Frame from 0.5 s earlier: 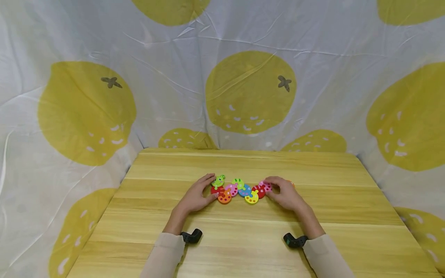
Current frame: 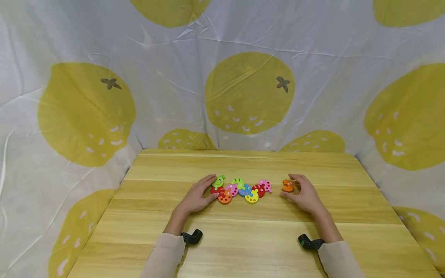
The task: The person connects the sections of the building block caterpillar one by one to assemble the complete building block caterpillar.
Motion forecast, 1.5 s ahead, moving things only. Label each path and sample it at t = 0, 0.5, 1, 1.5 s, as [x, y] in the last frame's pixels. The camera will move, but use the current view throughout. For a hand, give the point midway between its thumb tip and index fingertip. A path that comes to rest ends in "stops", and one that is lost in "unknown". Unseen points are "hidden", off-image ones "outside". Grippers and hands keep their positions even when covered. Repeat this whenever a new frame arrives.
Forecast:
orange caterpillar tail block: [288, 185] [288, 185] [284, 186] [276, 187]
right hand: [282, 184] [283, 186] [279, 187] [269, 189]

